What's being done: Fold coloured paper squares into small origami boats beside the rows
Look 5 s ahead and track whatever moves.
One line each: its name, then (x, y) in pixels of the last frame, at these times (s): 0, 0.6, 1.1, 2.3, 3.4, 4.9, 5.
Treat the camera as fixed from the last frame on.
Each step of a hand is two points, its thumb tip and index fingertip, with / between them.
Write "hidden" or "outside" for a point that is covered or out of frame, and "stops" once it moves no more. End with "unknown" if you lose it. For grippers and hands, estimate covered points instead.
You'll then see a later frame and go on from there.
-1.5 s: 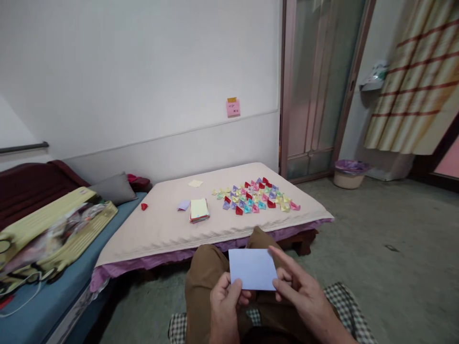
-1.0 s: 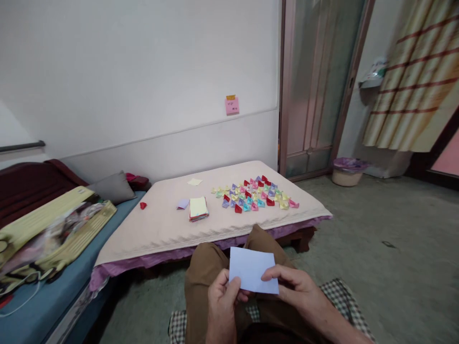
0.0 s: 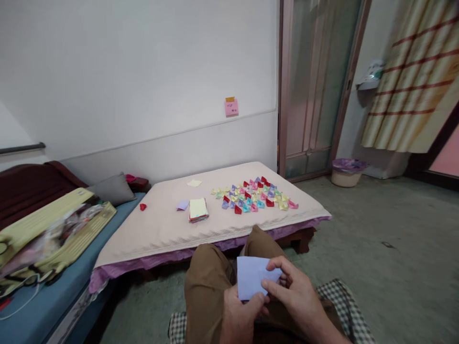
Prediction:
light blue origami paper: (255, 276) (255, 271) (257, 281) (259, 289) (254, 270) (256, 280) (255, 279)
left hand: (266, 292)/(266, 296) (247, 278)/(246, 287) (245, 273)/(242, 280) (251, 289)/(253, 279) (242, 269)/(241, 278) (245, 278)/(235, 259) (245, 279)/(236, 258)
right hand: (262, 280)/(269, 277) (263, 287)/(260, 256) (264, 288)/(259, 247) (261, 286)/(258, 287) (262, 294)/(253, 277) (267, 279)/(257, 270) (267, 280)/(259, 277)

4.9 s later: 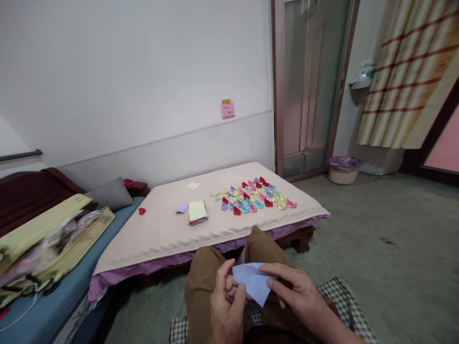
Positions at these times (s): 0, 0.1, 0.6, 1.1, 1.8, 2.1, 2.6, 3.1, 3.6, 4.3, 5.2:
light blue origami paper: (255, 281) (254, 281) (258, 285) (255, 284) (256, 281) (258, 282) (256, 290) (259, 296) (260, 299) (261, 299) (254, 291)
left hand: (244, 279)/(234, 261) (245, 281)/(235, 260) (243, 282)/(248, 278) (245, 286)/(242, 290) (247, 285)/(249, 281) (247, 285)/(251, 287) (254, 291)/(256, 289) (255, 292)/(259, 297) (253, 293)/(255, 298) (237, 273)/(236, 273) (243, 278)/(247, 282)
right hand: (267, 279)/(256, 271) (267, 281)/(258, 279) (268, 282)/(263, 280) (271, 288)/(269, 299) (266, 280)/(258, 275) (266, 279)/(263, 281) (265, 282)/(268, 290) (263, 286)/(267, 296) (261, 291)/(264, 298) (258, 288)/(265, 297) (259, 288)/(260, 301)

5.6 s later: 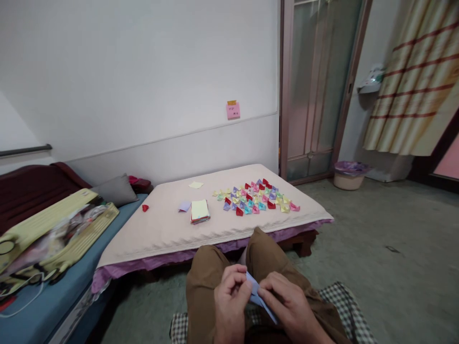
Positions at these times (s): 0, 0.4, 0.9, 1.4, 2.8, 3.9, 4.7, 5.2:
light blue origami paper: (258, 295) (263, 303) (264, 305) (265, 308) (266, 313) (266, 307) (255, 294) (262, 294)
left hand: (250, 281)/(252, 289) (238, 272)/(238, 266) (250, 284)/(245, 283) (248, 282)/(251, 286) (249, 282)/(255, 294) (254, 292)/(252, 295) (244, 276)/(242, 290) (247, 289)/(238, 274)
right hand: (259, 289)/(261, 302) (262, 292)/(266, 299) (265, 292)/(268, 301) (264, 295)/(267, 303) (262, 301)/(265, 306) (261, 296)/(268, 303) (267, 294)/(265, 295) (273, 277)/(274, 277)

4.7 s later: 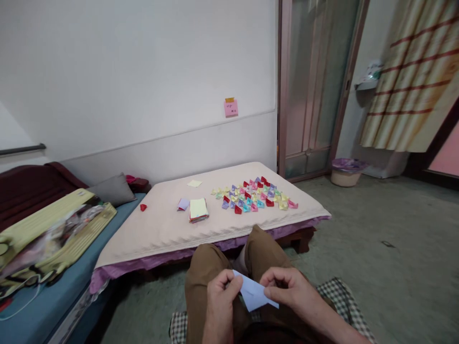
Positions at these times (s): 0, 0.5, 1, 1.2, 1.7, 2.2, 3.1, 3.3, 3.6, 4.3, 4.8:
light blue origami paper: (253, 292) (259, 292) (265, 302) (263, 294) (263, 300) (265, 299) (264, 299) (265, 301) (269, 305) (262, 295) (265, 295)
left hand: (242, 275)/(240, 289) (245, 287)/(236, 272) (265, 299)/(265, 305) (260, 292)/(262, 304) (258, 290)/(257, 307) (260, 292)/(260, 307) (260, 291)/(261, 307) (261, 293)/(263, 309) (265, 298)/(266, 311) (257, 287)/(257, 303) (259, 288)/(262, 304)
right hand: (265, 292)/(263, 293) (270, 275)/(272, 275) (270, 278)/(269, 280) (274, 269)/(271, 270) (271, 281)/(269, 270) (272, 290)/(266, 273) (272, 287)/(268, 279) (275, 288)/(268, 281) (270, 293)/(267, 289) (268, 268)/(264, 274) (262, 273)/(270, 283)

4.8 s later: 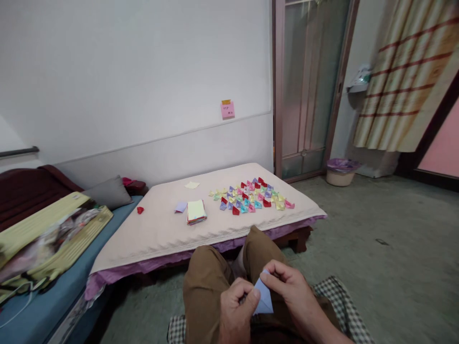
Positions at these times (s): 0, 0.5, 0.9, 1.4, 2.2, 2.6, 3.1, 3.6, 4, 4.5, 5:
light blue origami paper: (263, 295) (255, 292) (258, 294) (257, 289) (254, 290) (252, 290) (258, 308) (247, 286) (249, 285) (250, 286) (252, 291)
left hand: (257, 288)/(260, 305) (249, 283)/(254, 297) (263, 289)/(271, 302) (250, 283)/(247, 279) (246, 279)/(248, 282) (246, 279)/(251, 285) (252, 287)/(245, 269) (235, 274)/(232, 266) (236, 282)/(243, 282) (239, 293)/(252, 279) (252, 299)/(254, 269)
right hand: (260, 274)/(268, 283) (263, 263)/(254, 271) (256, 283)/(246, 280) (254, 277)/(259, 287) (255, 281)/(256, 292) (255, 285)/(254, 295) (256, 292)/(261, 301) (261, 285)/(258, 280) (263, 286)/(256, 291) (263, 288)/(254, 296) (258, 289)/(255, 292)

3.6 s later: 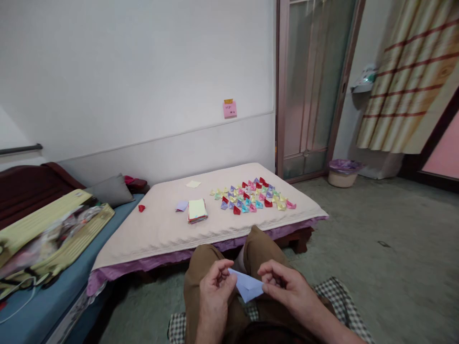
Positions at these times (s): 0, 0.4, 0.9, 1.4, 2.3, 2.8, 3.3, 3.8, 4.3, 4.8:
light blue origami paper: (247, 285) (250, 284) (251, 285) (253, 289) (254, 286) (255, 280) (255, 279) (257, 276) (261, 280) (256, 279)
left hand: (236, 273)/(233, 265) (237, 280)/(243, 281) (239, 291)/(253, 278) (252, 298)/(255, 268) (255, 287)/(252, 278) (248, 283)/(253, 283) (253, 290)/(249, 292) (258, 284)/(251, 275) (257, 282)/(253, 287) (246, 273)/(247, 286)
right hand: (262, 284)/(259, 279) (264, 285)/(257, 290) (264, 287)/(255, 294) (259, 288)/(255, 291) (258, 279)/(263, 282) (262, 283)/(260, 285) (267, 285)/(265, 289) (263, 281)/(268, 272) (261, 281)/(267, 275) (263, 275)/(267, 269)

